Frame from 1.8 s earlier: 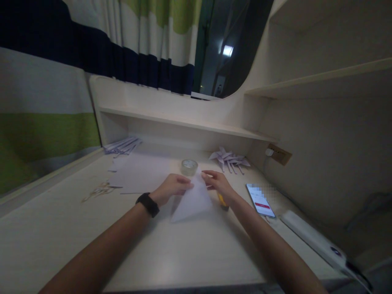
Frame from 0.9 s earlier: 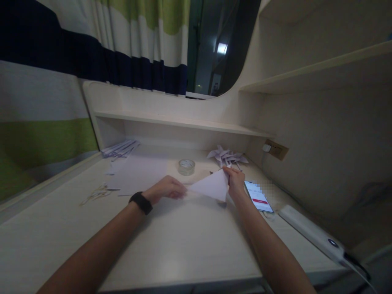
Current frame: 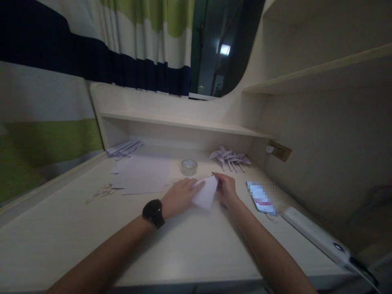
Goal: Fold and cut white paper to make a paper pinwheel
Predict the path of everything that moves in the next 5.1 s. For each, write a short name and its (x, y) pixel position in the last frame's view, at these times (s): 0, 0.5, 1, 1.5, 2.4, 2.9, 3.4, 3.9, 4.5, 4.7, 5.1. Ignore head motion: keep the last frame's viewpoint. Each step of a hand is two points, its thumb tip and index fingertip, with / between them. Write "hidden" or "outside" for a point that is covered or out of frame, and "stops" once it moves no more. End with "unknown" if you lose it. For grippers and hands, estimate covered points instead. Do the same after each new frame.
folded white paper sheet: (206, 192) (200, 184) (196, 174) (197, 175) (197, 177) (198, 176) (185, 175) (186, 184) (191, 185) (191, 185) (191, 174)
left hand: (201, 206)/(205, 182) (200, 195)/(198, 172) (196, 189)/(192, 167) (199, 188)/(198, 171) (197, 190)/(199, 170) (194, 183)/(195, 170) (180, 167)/(183, 167) (174, 177)/(177, 175) (171, 183)/(177, 180) (170, 189)/(177, 179) (173, 179)/(175, 179)
right hand: (215, 174)/(214, 176) (211, 174)/(208, 176) (201, 181)/(202, 184) (204, 178)/(208, 185) (203, 183)/(205, 176) (201, 183)/(199, 183) (202, 186)/(198, 180) (204, 186)/(201, 182) (208, 186)/(205, 182) (209, 184)/(206, 181) (212, 177)/(211, 176)

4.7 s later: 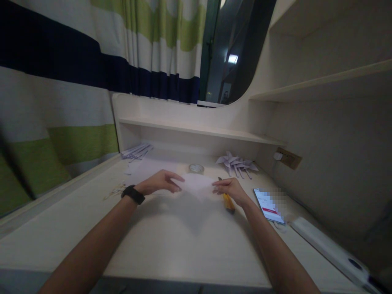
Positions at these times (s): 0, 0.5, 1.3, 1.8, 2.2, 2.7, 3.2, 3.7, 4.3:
folded white paper sheet: (198, 188) (198, 177) (197, 180) (205, 185) (203, 190) (207, 191) (210, 198) (209, 188) (201, 181)
left hand: (178, 191)/(185, 182) (182, 181)/(183, 181) (191, 182)/(192, 183) (197, 186)/(192, 180) (196, 185)/(195, 180) (198, 184)/(197, 182) (208, 181)/(211, 177) (210, 171)/(214, 169) (203, 165)/(207, 161)
right hand: (215, 188)/(212, 185) (218, 181)/(218, 180) (214, 180)/(217, 177) (204, 188)/(206, 180) (205, 187)/(208, 181) (213, 178)/(214, 177) (210, 183)/(208, 181) (212, 174)/(211, 169) (207, 158)/(208, 159)

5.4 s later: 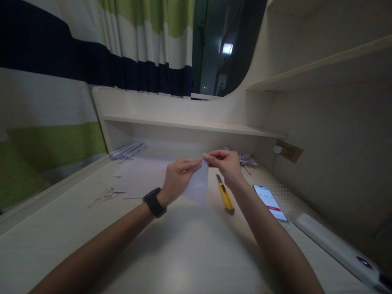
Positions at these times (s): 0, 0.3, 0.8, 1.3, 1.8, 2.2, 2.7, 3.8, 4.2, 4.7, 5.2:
folded white paper sheet: (198, 183) (198, 183) (199, 183) (197, 183) (197, 182) (196, 185) (190, 200) (187, 198) (186, 198) (185, 198) (181, 201)
left hand: (200, 166)/(204, 162) (201, 166)/(205, 162) (201, 165)/(205, 161) (200, 164)/(203, 160) (201, 165)/(202, 159) (199, 164)/(197, 162) (192, 177)/(190, 175) (185, 176)/(184, 176) (186, 177)/(186, 179) (184, 174)/(183, 179) (182, 174)/(180, 180)
right hand: (204, 155)/(206, 156) (205, 155)/(206, 156) (206, 155)/(207, 156) (204, 158)/(205, 158) (204, 158)/(206, 159) (200, 161)/(199, 165) (194, 181)/(194, 186) (191, 188)/(192, 194) (190, 188)/(192, 193) (189, 189)/(190, 194) (186, 196)/(188, 201)

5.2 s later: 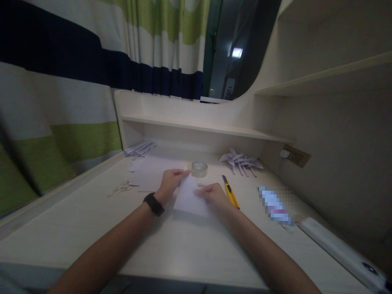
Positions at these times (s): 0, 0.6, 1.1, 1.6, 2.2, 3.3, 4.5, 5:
folded white paper sheet: (189, 197) (187, 194) (187, 193) (184, 190) (181, 189) (181, 185) (173, 178) (189, 190)
left hand: (191, 171)/(189, 177) (191, 171)/(191, 175) (193, 176)/(188, 180) (190, 174)/(185, 179) (186, 172)/(180, 177) (184, 170)/(180, 175) (172, 163)/(168, 166) (191, 175)/(189, 176)
right hand: (194, 192)/(196, 198) (193, 194)/(200, 200) (194, 196)/(200, 202) (192, 201)/(200, 206) (193, 206)/(196, 209) (194, 190)/(192, 193) (196, 196)/(197, 199) (199, 188)/(199, 190)

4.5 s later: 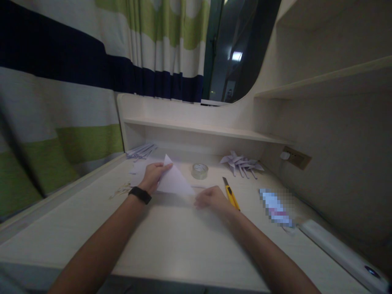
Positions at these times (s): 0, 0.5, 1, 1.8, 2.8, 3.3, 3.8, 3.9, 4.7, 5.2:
folded white paper sheet: (174, 180) (190, 192) (199, 222) (206, 231) (206, 224) (193, 216) (197, 188) (199, 186) (196, 209) (208, 216)
left hand: (173, 165)/(169, 168) (192, 177)/(189, 178) (195, 207)/(192, 211) (195, 215)/(194, 219) (194, 197)/(191, 201) (189, 203)/(186, 205) (190, 187)/(187, 190) (192, 186)/(189, 189) (201, 190)/(196, 194) (215, 232)/(219, 213)
right hand: (197, 198)/(197, 201) (200, 190)/(200, 192) (206, 210)/(205, 211) (207, 216)/(207, 217) (209, 211)/(209, 212) (218, 205)/(215, 207) (219, 178)/(215, 181) (214, 181)/(212, 179) (208, 192)/(207, 187) (223, 192)/(230, 185)

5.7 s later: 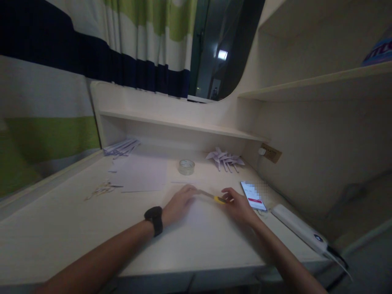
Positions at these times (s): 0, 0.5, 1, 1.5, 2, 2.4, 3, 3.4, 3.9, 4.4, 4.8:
yellow utility knife: (220, 201) (217, 217) (218, 220) (218, 220) (217, 221) (218, 224) (217, 225) (233, 226) (230, 225) (231, 227) (229, 224)
left hand: (194, 199)/(202, 195) (190, 193)/(194, 193) (188, 193)/(190, 198) (197, 214)/(201, 205) (200, 220)/(204, 209) (200, 221)/(204, 208) (201, 223)/(203, 208) (197, 219)/(202, 205) (191, 218)/(193, 204) unknown
right hand: (225, 204)/(222, 193) (222, 219)/(217, 210) (226, 224)/(219, 216) (225, 224)/(218, 217) (222, 224)/(216, 222) (224, 227)/(217, 223) (222, 226)/(214, 223) (209, 228)/(202, 222) (210, 229)/(204, 224) (214, 223)/(211, 222) (213, 223)/(211, 223)

